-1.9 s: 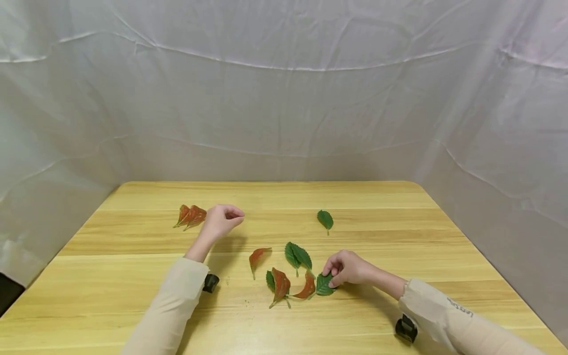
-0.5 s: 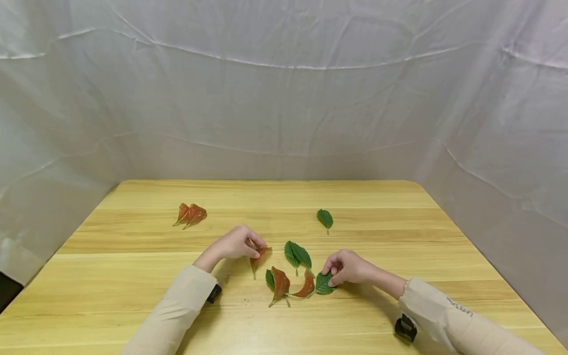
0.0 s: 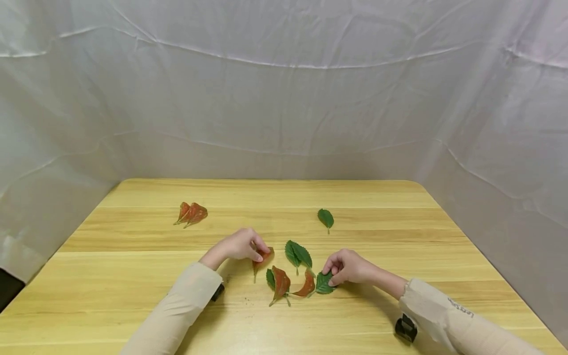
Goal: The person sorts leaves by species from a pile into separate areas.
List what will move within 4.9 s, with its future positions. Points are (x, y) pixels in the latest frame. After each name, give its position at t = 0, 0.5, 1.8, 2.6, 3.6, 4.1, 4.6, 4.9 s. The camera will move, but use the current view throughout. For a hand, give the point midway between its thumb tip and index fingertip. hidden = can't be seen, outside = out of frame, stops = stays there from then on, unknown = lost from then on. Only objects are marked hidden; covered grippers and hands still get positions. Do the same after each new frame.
green leaf: (303, 254) (303, 254) (303, 254) (302, 255) (317, 233) (331, 221) (338, 214) (342, 212)
right hand: (330, 281) (330, 280) (305, 251) (305, 257) (320, 234) (335, 222) (341, 215) (345, 212)

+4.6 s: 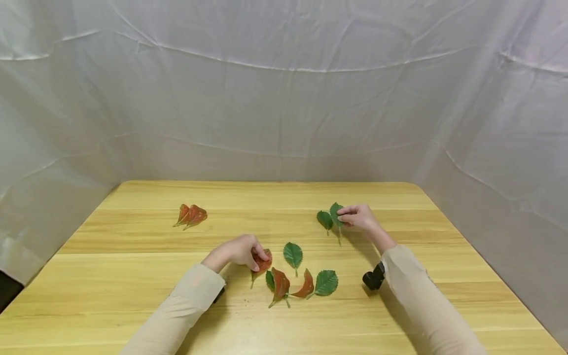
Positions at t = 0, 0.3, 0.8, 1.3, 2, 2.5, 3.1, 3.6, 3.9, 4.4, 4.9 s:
right hand: (340, 216) (344, 214) (344, 218) (343, 217) (350, 216) (344, 225) (336, 242) (328, 266) (328, 275) stops

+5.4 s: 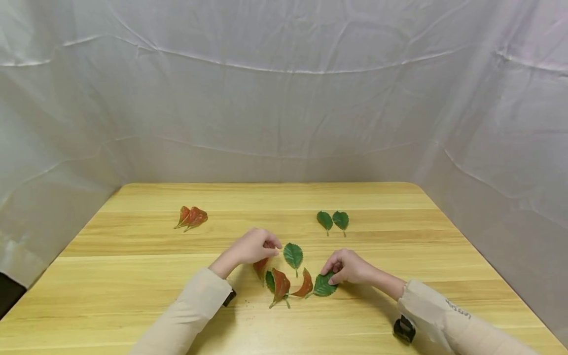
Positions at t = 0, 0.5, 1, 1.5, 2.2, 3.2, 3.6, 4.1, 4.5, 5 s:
red leaf: (304, 286) (304, 286) (304, 286) (300, 285) (308, 261) (279, 236) (268, 230) (256, 224) (244, 217) (227, 212)
left hand: (282, 251) (295, 261) (304, 271) (308, 278) (305, 264) (277, 233) (267, 228) (254, 223) (242, 215) (225, 209)

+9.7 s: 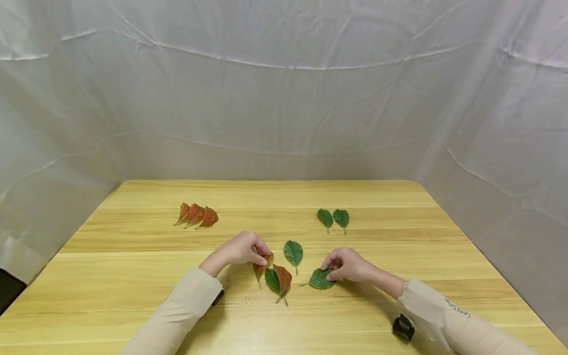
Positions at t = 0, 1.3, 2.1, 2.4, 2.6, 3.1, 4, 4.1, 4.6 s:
green leaf: (293, 253) (293, 253) (293, 254) (294, 255) (295, 255) (296, 251) (314, 235) (318, 233) (332, 228)
right hand: (326, 274) (301, 252) (292, 251) (293, 252) (294, 252) (297, 249) (316, 234) (320, 233) (335, 228)

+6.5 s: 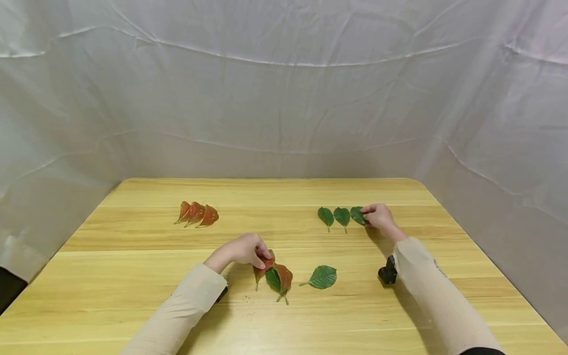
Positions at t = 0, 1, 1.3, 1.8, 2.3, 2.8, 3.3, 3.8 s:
right hand: (364, 213) (367, 217) (364, 219) (352, 227) (342, 238) (335, 249) (330, 266) (329, 275)

